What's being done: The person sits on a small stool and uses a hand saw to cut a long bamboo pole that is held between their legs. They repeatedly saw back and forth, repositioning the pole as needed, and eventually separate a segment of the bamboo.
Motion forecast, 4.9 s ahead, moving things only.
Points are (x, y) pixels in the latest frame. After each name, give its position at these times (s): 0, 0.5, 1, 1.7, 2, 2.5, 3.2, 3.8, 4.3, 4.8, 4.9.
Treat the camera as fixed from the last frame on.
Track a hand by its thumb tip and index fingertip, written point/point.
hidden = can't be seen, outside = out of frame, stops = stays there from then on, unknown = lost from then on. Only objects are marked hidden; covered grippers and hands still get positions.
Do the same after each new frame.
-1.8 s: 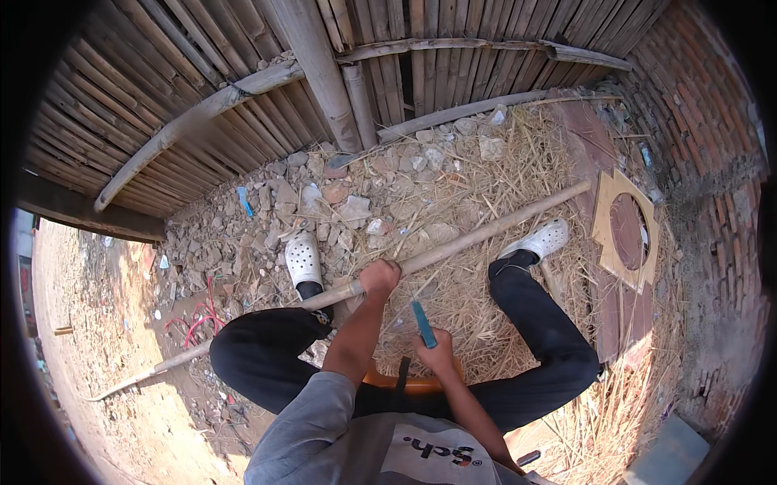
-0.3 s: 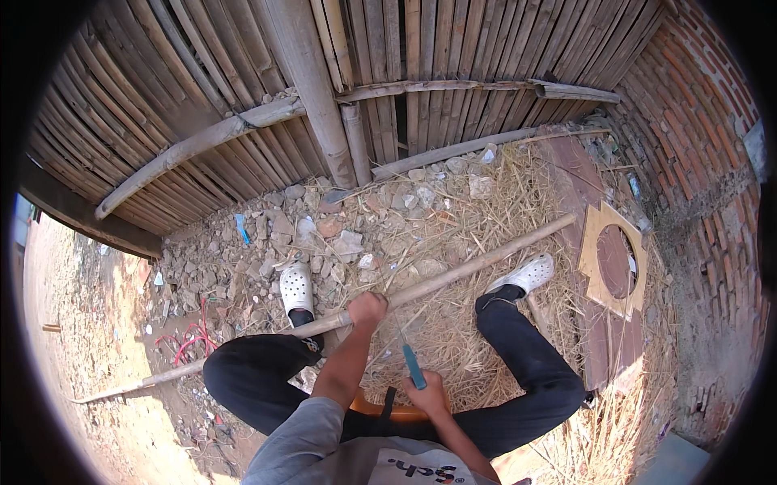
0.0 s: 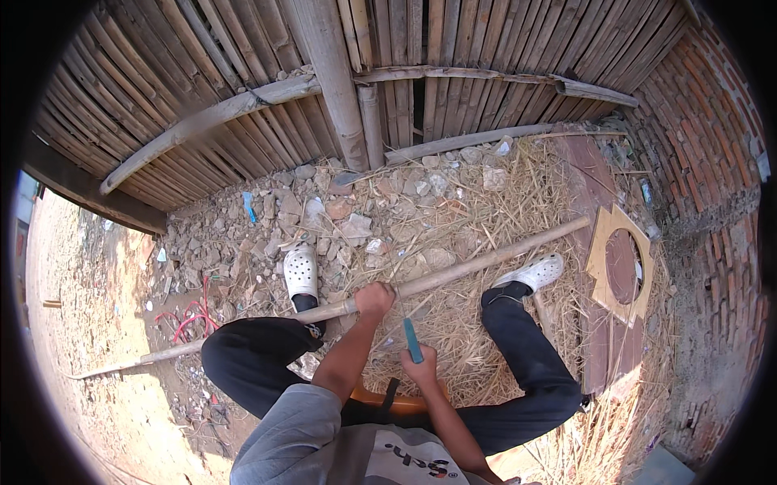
hand saw with teal handle: (407, 320) (408, 321) (409, 302) (414, 365) (397, 311) (413, 328) (419, 372) (411, 328) (420, 339) (404, 334) (401, 329)
right hand: (405, 359)/(409, 366) (408, 357)/(414, 364) (409, 336)/(413, 341) (413, 394)/(418, 399) (400, 346)/(405, 352) (414, 364)/(419, 369) (417, 400)/(424, 404) (409, 357)/(415, 362) (417, 370)/(422, 374) (403, 371)/(409, 378) (402, 365)/(407, 371)

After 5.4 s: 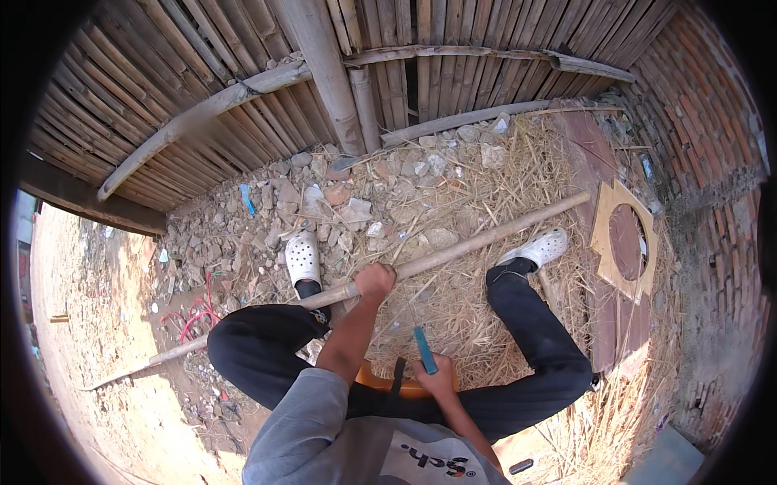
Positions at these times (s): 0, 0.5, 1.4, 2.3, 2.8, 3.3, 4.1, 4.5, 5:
long bamboo pole: (406, 270) (407, 272) (410, 266) (405, 281) (394, 275) (416, 301) (430, 441) (353, 477) outside
hand saw with teal handle: (418, 327) (417, 318) (415, 307) (414, 333) (402, 327) (446, 351) outside outside outside
left hand: (387, 262)/(381, 272) (386, 266)/(380, 275) (388, 264)/(381, 272) (383, 276)/(378, 285) (378, 269)/(372, 278) (390, 321)/(383, 303) (381, 467)/(379, 450) outside/(317, 473) outside
right hand: (421, 364)/(427, 372) (416, 356)/(423, 363) (416, 351)/(423, 359) (416, 374)/(424, 381) (405, 360)/(411, 367) (450, 389)/(454, 394) outside outside outside

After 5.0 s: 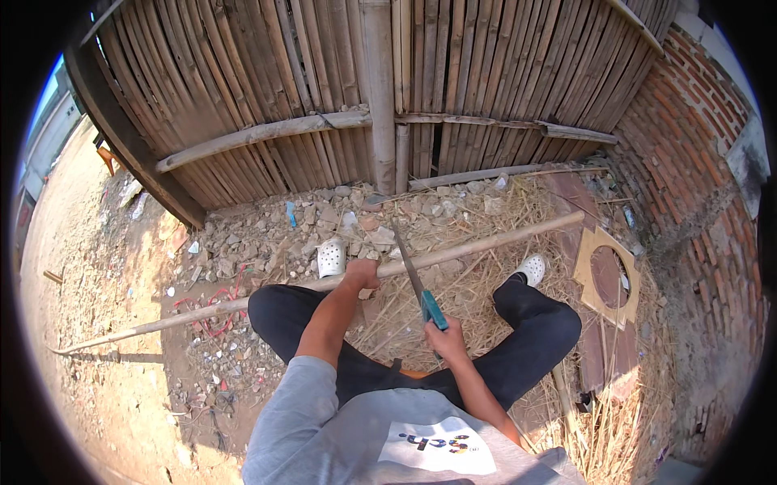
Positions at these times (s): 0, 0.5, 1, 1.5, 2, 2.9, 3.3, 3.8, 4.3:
long bamboo pole: (393, 269) (442, 263) (409, 244) (410, 229) (410, 223) (413, 214) (417, 216) (414, 213) (397, 221)
hand saw with teal handle: (421, 292) (488, 290) (431, 248) (434, 238) (429, 227) (431, 215) (433, 210) (430, 208) (409, 217)
left hand: (375, 282)/(375, 270) (423, 275)/(421, 265) (400, 252)/(397, 246) (404, 236)/(402, 230) (402, 230)/(401, 224) (404, 218)/(402, 217) (411, 221)/(408, 219) (409, 220)/(405, 218) (390, 228)/(387, 225)
right hand: (426, 324)/(427, 328) (491, 324)/(493, 328) (436, 271)/(438, 275) (437, 261)/(438, 263) (431, 247)/(433, 251) (433, 233)/(435, 237) (436, 229)/(439, 234) (432, 222)/(435, 226) (411, 233)/(412, 237)

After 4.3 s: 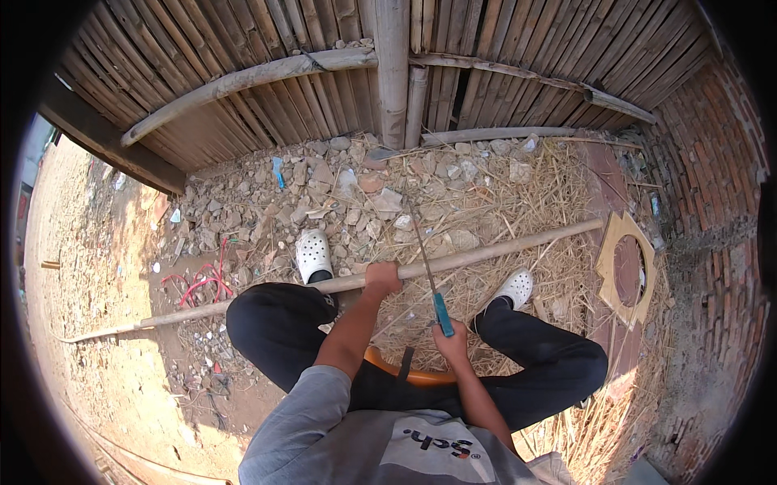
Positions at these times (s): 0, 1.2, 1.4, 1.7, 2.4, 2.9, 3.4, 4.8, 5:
long bamboo pole: (409, 270) (432, 262) (442, 259) (451, 252) (448, 274) (464, 270) (466, 267) (454, 270) (453, 270)
hand saw with teal handle: (435, 291) (465, 290) (474, 274) (497, 308) (497, 339) (510, 340) (510, 301) (491, 312) (506, 348)
left hand: (398, 284)/(394, 274) (419, 273)/(415, 265) (430, 271)/(425, 263) (441, 263)/(437, 255) (437, 285)/(433, 276) (453, 281)/(448, 272) (456, 280)/(450, 271) (442, 278)/(435, 271) (443, 280)/(436, 273)
right hand: (435, 326)/(437, 332) (467, 322)/(470, 328) (476, 311)/(478, 317) (497, 335)/(502, 341) (497, 365)/(502, 373) (508, 369)/(511, 375) (508, 331)/(511, 340) (490, 344)/(493, 348) (506, 371)/(509, 377)

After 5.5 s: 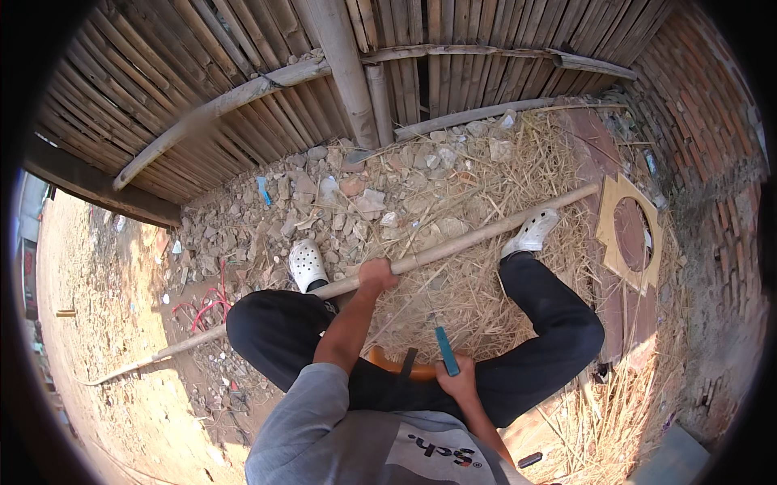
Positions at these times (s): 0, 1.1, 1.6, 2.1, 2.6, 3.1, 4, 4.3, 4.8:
long bamboo pole: (404, 264) (400, 262) (408, 255) (400, 258) (401, 266) (395, 258) (403, 257) (399, 264) (402, 249)
hand saw with teal handle: (439, 329) (444, 345) (442, 309) (423, 287) (428, 304) (438, 332) (449, 327) (420, 276) (449, 306)
left hand: (393, 278)/(386, 271) (390, 275)/(383, 267) (393, 268)/(387, 260) (388, 271)/(382, 264) (388, 276)/(383, 269) (387, 270)/(381, 264) (391, 269)/(384, 262) (384, 270)/(377, 264) (396, 261)/(387, 254)
right hand: (441, 364)/(447, 372) (443, 375)/(450, 383) (441, 344)/(446, 351) (426, 325)/(431, 331) (428, 335)/(434, 344) (439, 358)/(442, 363) (447, 356)/(452, 363) (417, 309)/(424, 318) (450, 339)/(456, 348)

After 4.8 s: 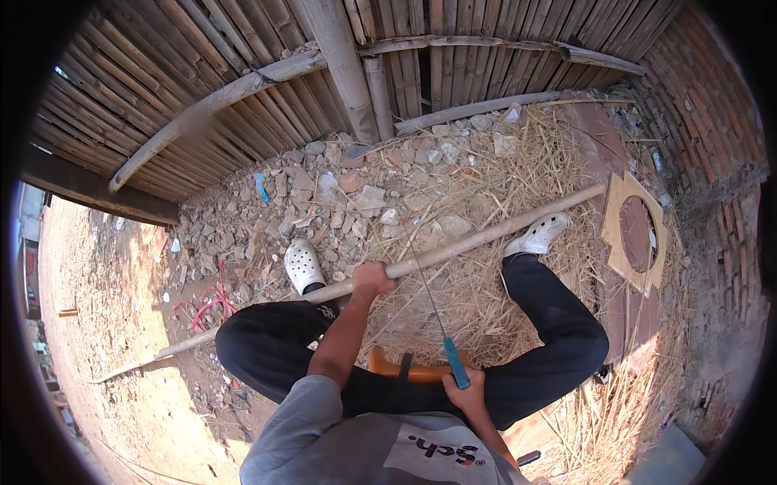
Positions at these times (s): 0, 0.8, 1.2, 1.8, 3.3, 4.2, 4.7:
hand saw with teal handle: (447, 338) (417, 303) (426, 286) (440, 352) (429, 302) (448, 339) (445, 355)
right hand: (446, 373)/(452, 382) (417, 341)/(423, 349) (425, 324)/(429, 332) (436, 373)/(442, 379) (428, 345)/(435, 353) (445, 363)/(450, 369) (442, 381)/(449, 386)

